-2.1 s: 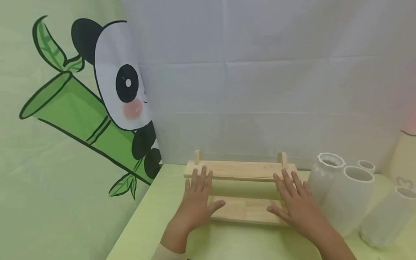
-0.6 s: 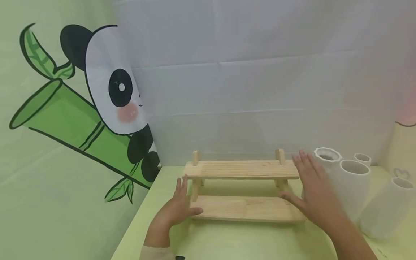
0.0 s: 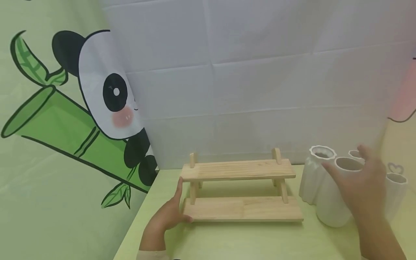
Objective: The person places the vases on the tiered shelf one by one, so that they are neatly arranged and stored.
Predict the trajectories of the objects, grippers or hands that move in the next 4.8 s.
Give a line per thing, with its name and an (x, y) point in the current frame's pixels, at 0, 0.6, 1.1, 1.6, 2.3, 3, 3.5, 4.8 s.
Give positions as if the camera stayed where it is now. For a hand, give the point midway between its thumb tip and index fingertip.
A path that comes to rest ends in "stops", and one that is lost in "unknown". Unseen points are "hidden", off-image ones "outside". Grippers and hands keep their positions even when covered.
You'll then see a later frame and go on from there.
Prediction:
smooth white vase with wide round mouth: (336, 195) (336, 195) (330, 197) (328, 195) (323, 195) (317, 195) (315, 193) (292, 193)
right hand: (335, 153) (336, 158) (331, 163) (330, 161) (326, 160) (320, 161) (318, 160) (294, 159)

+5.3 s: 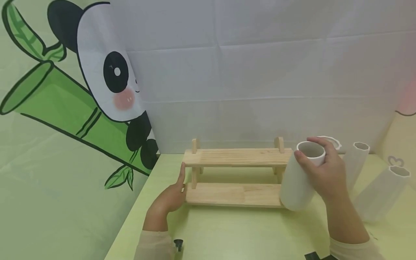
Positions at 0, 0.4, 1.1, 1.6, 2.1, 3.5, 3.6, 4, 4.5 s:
smooth white vase with wide round mouth: (300, 178) (296, 177) (288, 176) (283, 176) (278, 176) (265, 175) (265, 175) (261, 174) (257, 174)
right hand: (297, 145) (291, 145) (282, 145) (277, 144) (270, 145) (257, 144) (256, 144) (252, 143) (247, 143)

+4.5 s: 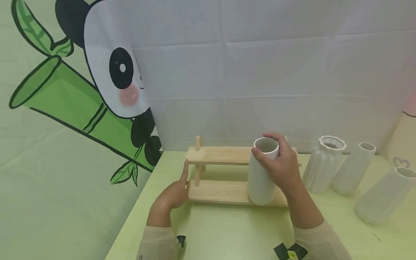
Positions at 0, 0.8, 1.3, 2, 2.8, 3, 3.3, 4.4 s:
smooth white vase with wide round mouth: (263, 173) (256, 172) (252, 172) (248, 172) (240, 171) (239, 171) (237, 171) (228, 170)
right hand: (253, 142) (246, 142) (241, 143) (236, 142) (227, 142) (226, 142) (223, 142) (214, 142)

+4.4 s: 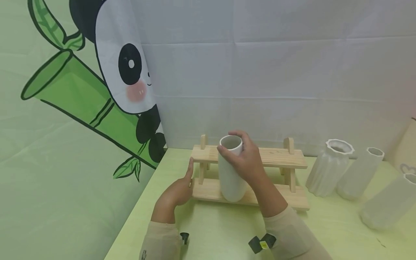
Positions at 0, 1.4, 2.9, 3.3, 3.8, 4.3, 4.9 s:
smooth white vase with wide round mouth: (231, 169) (221, 169) (210, 166) stops
left hand: (187, 170) (187, 170) (186, 171) (187, 172) (187, 171) (187, 173) (190, 182)
right hand: (218, 140) (207, 140) (198, 139) (199, 139) (212, 153) (266, 155) (331, 141)

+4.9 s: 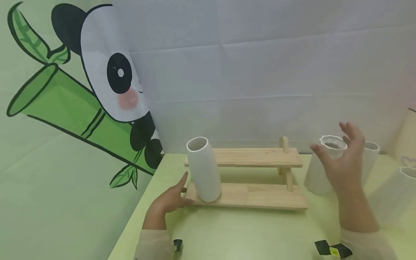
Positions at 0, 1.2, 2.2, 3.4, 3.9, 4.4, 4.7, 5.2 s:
ribbed white vase with scalloped rim: (321, 168) (321, 167) (321, 170) (325, 168) (322, 169) (315, 171) (311, 172) (305, 173)
left hand: (186, 185) (191, 190) stops
right hand: (321, 133) (324, 139) (323, 143) (326, 139) (322, 140) (313, 142) (308, 144) (301, 145)

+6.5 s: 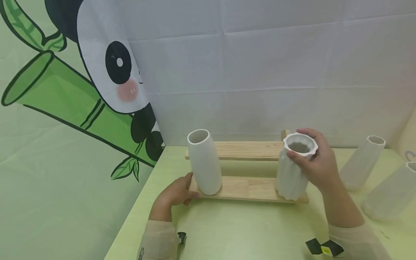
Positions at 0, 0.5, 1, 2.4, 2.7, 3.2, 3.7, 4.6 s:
ribbed white vase with scalloped rim: (294, 168) (288, 169) (285, 170) (283, 168) (282, 168) (280, 166) stops
right hand: (286, 142) (280, 144) (276, 144) (278, 139) (277, 139) (275, 138) (275, 138) (285, 131)

